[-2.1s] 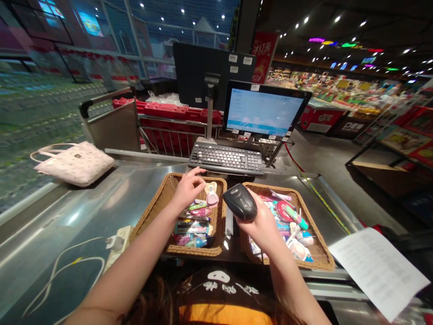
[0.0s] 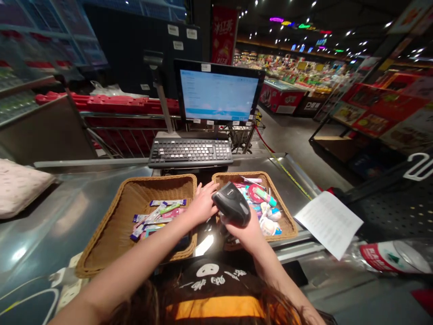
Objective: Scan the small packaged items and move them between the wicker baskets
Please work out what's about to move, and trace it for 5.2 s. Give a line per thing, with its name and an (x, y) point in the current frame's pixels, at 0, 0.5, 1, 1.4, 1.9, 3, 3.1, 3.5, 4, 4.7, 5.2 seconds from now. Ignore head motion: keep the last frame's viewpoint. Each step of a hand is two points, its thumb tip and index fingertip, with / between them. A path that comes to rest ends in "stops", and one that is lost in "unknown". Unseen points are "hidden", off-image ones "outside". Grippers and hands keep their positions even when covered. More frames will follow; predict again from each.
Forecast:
black barcode scanner: (231, 204) (288, 193) (277, 192) (263, 195) (246, 199) (202, 200) (199, 202) (189, 211) (183, 213) (184, 218) (233, 207)
small blue candy pack: hidden (256, 208) (255, 203) (240, 185) (223, 175) (184, 171) (180, 174) (170, 189) (169, 215) (170, 238) (170, 238)
left hand: (221, 204)/(224, 192) (255, 216)/(253, 208) (248, 204)/(252, 202) (233, 189)/(235, 188) (214, 179)/(216, 177) (173, 176)/(176, 173) (170, 178)/(173, 176) (159, 193)/(163, 191) (162, 218)/(164, 219) (162, 242)/(171, 227) (217, 209)/(219, 197)
right hand: (224, 219)/(226, 204) (279, 204)/(282, 193) (274, 202)/(279, 181) (260, 205)/(265, 184) (247, 209)/(247, 187) (208, 212)/(203, 190) (205, 214)/(199, 193) (196, 223)/(188, 203) (187, 225)/(182, 206) (187, 231)/(184, 213) (233, 219)/(233, 196)

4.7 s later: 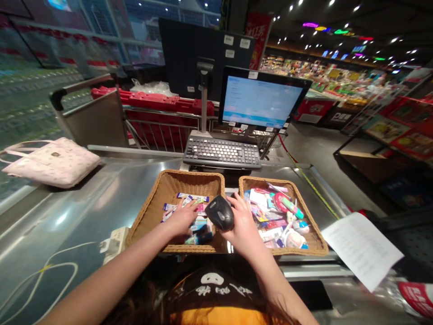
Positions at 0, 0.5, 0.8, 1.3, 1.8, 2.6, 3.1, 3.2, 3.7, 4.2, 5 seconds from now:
black barcode scanner: (220, 213) (271, 211) (302, 212) (313, 209) (307, 208) (291, 208) (275, 202) (270, 202) (259, 205) (249, 207) (229, 206)
green and pink candy tube: (292, 209) (292, 209) (291, 205) (290, 199) (288, 192) (274, 178) (252, 166) (248, 165) (233, 167) (222, 171) (201, 202)
left hand: (190, 232)/(198, 219) (248, 210)/(250, 199) (281, 203)/(289, 192) (288, 202)/(292, 195) (284, 197)/(286, 192) (261, 181)/(262, 175) (237, 170)/(239, 164) (232, 170)/(234, 164) (218, 172)/(221, 165) (208, 177)/(211, 170) (192, 205)/(193, 200)
right hand: (223, 226)/(220, 208) (270, 222)/(272, 200) (298, 222)/(305, 200) (311, 220)/(315, 199) (303, 216)/(310, 199) (291, 217)/(295, 196) (277, 214)/(276, 194) (274, 214)/(272, 194) (265, 217)/(261, 195) (255, 219)/(251, 197) (231, 217)/(229, 201)

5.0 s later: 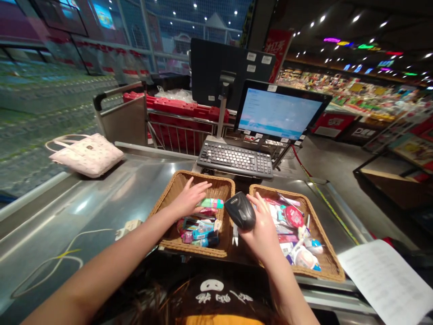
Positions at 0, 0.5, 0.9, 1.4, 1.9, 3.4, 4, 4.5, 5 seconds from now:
black barcode scanner: (240, 211) (239, 210) (241, 215) (294, 226) (331, 236) (330, 231) (312, 224) (284, 215) (270, 215)
green and pink candy tube: (211, 204) (206, 215) (202, 215) stops
round red candy container: (294, 216) (294, 216) (294, 216) (294, 216) (297, 214) (296, 202) (282, 187) (266, 178) (251, 177)
left hand: (203, 206)/(204, 202) (197, 218)/(205, 209) (205, 211)/(207, 205) (270, 208)/(281, 192) (291, 217)/(306, 205) (289, 216)/(293, 192) (272, 199)/(278, 176) (257, 188)/(261, 167) (242, 188)/(247, 165)
right hand: (241, 223)/(240, 206) (240, 223)/(238, 207) (243, 229)/(240, 208) (293, 238)/(297, 213) (329, 247)/(333, 224) (328, 241)/(335, 220) (311, 235)/(315, 215) (288, 228)/(288, 206) (276, 229)/(271, 207)

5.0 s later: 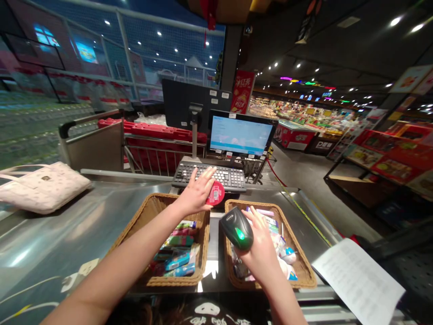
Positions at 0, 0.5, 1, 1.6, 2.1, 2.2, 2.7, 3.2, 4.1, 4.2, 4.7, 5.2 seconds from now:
black barcode scanner: (236, 228) (228, 230) (215, 232) (191, 238) (186, 238) (185, 238) (210, 233) (266, 233) (294, 233) (294, 233) (291, 233) (282, 228)
round red candy container: (215, 193) (206, 196) (188, 206) (166, 224) (161, 229) (162, 229) (163, 227) stops
striped multicolor candy pack: hidden hidden (262, 228) (262, 228) (262, 228) (262, 228) (262, 228) hidden hidden (267, 225) (263, 218) (258, 199)
left hand: (213, 205)/(215, 182) (205, 208)/(207, 185) (188, 218)/(189, 196) (166, 235)/(171, 213) (156, 241)/(169, 219) (156, 240)/(169, 219) (197, 220)/(201, 206) (251, 226)/(257, 212) unknown
right hand: (242, 242)/(236, 220) (234, 243)/(229, 221) (219, 245)/(213, 226) (194, 252)/(190, 236) (189, 251)/(186, 232) (189, 251)/(185, 233) (212, 249)/(208, 227) (266, 245)/(266, 222) (294, 245)/(296, 224) (295, 245)/(296, 224) (292, 245)/(294, 223) (281, 239)/(284, 218)

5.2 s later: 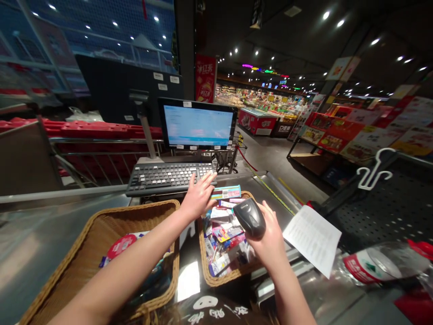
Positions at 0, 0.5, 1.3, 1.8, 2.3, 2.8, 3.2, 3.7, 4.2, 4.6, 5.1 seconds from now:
black barcode scanner: (249, 218) (230, 213) (197, 225) (181, 231) (165, 235) (165, 237) (162, 245) (205, 232) (260, 220) (267, 218) (266, 213)
striped multicolor candy pack: (226, 192) (208, 186) (176, 186) (156, 195) (137, 218) (142, 244) (146, 244) stops
left hand: (215, 199)/(214, 193) (195, 193)/(195, 186) (161, 196)/(160, 187) (141, 206)/(140, 198) (122, 231)/(120, 227) (132, 251)/(136, 240) (133, 257)/(140, 242) (187, 227)/(189, 214) (229, 206)/(228, 203) (233, 209)/(230, 205) (232, 208)/(232, 204)
right hand: (249, 229)/(250, 208) (233, 225)/(231, 204) (202, 238)/(197, 217) (186, 244)/(181, 223) (168, 250)/(165, 232) (168, 252)/(165, 234) (169, 259)/(162, 240) (209, 247)/(204, 226) (260, 232)/(261, 212) (266, 226)/(267, 208) (267, 223)/(266, 206)

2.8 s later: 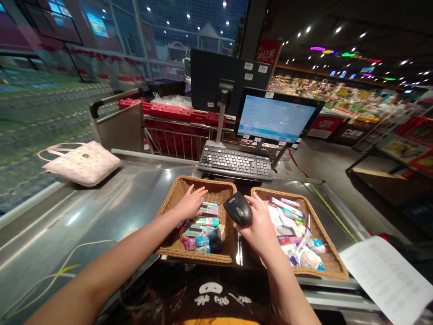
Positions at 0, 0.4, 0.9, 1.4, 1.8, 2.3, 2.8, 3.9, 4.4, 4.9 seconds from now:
black barcode scanner: (238, 209) (235, 215) (276, 218) (336, 228) (341, 228) (341, 224) (340, 227) (337, 225) (314, 212) (297, 216)
white and purple stick packet: (290, 202) (290, 202) (290, 202) (290, 202) (294, 207) (294, 207) (293, 209) (301, 189) (282, 169) (265, 169)
left hand: (201, 211)/(204, 204) (199, 216)/(203, 206) (247, 208)/(248, 197) (285, 203)/(283, 199) (285, 207)/(281, 202) (285, 206)/(285, 202) (286, 207)/(286, 206) (290, 185)/(287, 188) (270, 167)/(265, 173) (252, 167)/(248, 173)
right hand: (241, 222)/(238, 207) (240, 228)/(234, 211) (278, 232)/(275, 212) (334, 240)/(338, 220) (339, 237)/(343, 219) (340, 234)/(342, 216) (338, 237)/(342, 220) (336, 236)/(339, 217) (315, 224)/(315, 204) (299, 228)/(296, 207)

